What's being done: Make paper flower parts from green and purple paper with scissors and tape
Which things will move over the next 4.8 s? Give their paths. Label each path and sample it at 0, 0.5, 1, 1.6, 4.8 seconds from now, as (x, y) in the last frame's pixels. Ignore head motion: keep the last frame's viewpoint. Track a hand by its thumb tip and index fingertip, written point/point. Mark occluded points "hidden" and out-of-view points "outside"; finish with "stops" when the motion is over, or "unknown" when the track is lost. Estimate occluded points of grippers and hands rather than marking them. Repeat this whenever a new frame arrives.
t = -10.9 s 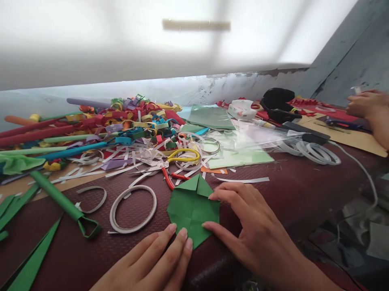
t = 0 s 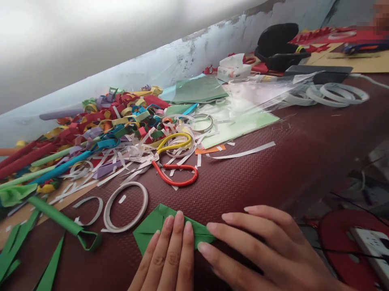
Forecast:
folded green paper leaf: (170, 231) (169, 234) (160, 243) (161, 232) (166, 230)
right hand: (220, 256)/(203, 243) (220, 265)/(206, 242) (188, 254)/(183, 262) (185, 234)/(187, 248) (221, 251)/(209, 233)

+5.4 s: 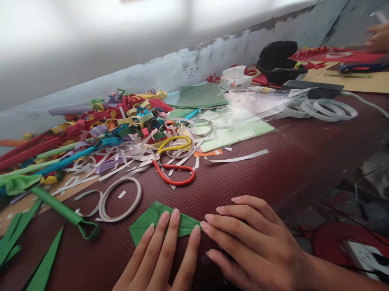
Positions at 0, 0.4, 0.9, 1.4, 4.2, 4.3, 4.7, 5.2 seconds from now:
folded green paper leaf: (163, 225) (160, 227) (155, 227) (190, 213) (194, 203) (195, 202) (191, 209) (185, 219)
left hand: (181, 271)/(196, 233) outside/(195, 232) (180, 243)/(188, 247) (161, 269)/(183, 252) unknown
right hand: (212, 243)/(203, 229) (216, 250)/(207, 233) (215, 252)/(203, 239) (194, 255)/(183, 251) (200, 199)/(207, 198) (200, 197)/(208, 196) (196, 231)/(181, 205) (192, 221)/(186, 207)

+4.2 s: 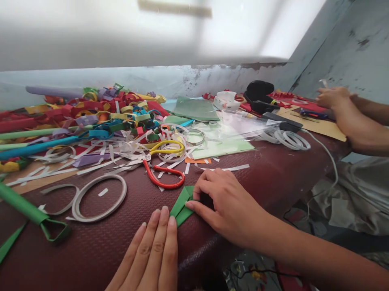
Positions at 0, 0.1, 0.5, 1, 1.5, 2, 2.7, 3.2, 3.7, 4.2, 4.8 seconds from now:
folded green paper leaf: (182, 208) (183, 207) (180, 212) (172, 222) (116, 207) outside outside (57, 146) (87, 147) (88, 160) (88, 159)
thin white tape roll: (100, 197) (100, 197) (100, 197) (100, 197) (100, 197) (97, 208) (119, 167) (111, 175) (117, 184) (128, 181) (130, 179)
right hand: (188, 204)/(195, 204) (188, 201)/(196, 202) (184, 233)/(172, 207) (180, 225)/(174, 210) (100, 233)/(109, 229) (69, 266)/(47, 246) (69, 167)/(74, 147) (51, 194)/(53, 195) (63, 179)/(60, 183) (78, 171)/(76, 174) (82, 171)/(83, 173)

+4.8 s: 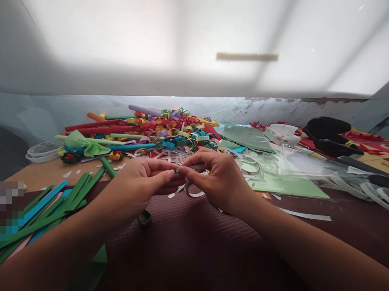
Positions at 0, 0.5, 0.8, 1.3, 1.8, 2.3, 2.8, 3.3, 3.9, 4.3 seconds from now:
folded green paper leaf: (191, 162) (192, 162) (189, 164) (186, 161) (186, 160) (187, 157) (186, 158) (183, 160) (176, 172) (176, 176)
left hand: (192, 173)/(187, 170) (195, 170)/(187, 172) (192, 175)/(181, 176) (191, 171)/(178, 171) (184, 167)/(177, 175) (184, 163)/(181, 169) (186, 164)/(182, 169) (183, 163)/(178, 169) (191, 173)/(186, 186) (192, 176)/(187, 186)
right hand: (181, 169)/(180, 170) (180, 169)/(179, 170) (179, 171)/(179, 171) (183, 167)/(183, 158) (186, 165)/(184, 154) (188, 161)/(188, 147) (187, 163)/(184, 145) (190, 159)/(188, 144) (186, 168)/(179, 148) (185, 170)/(178, 150)

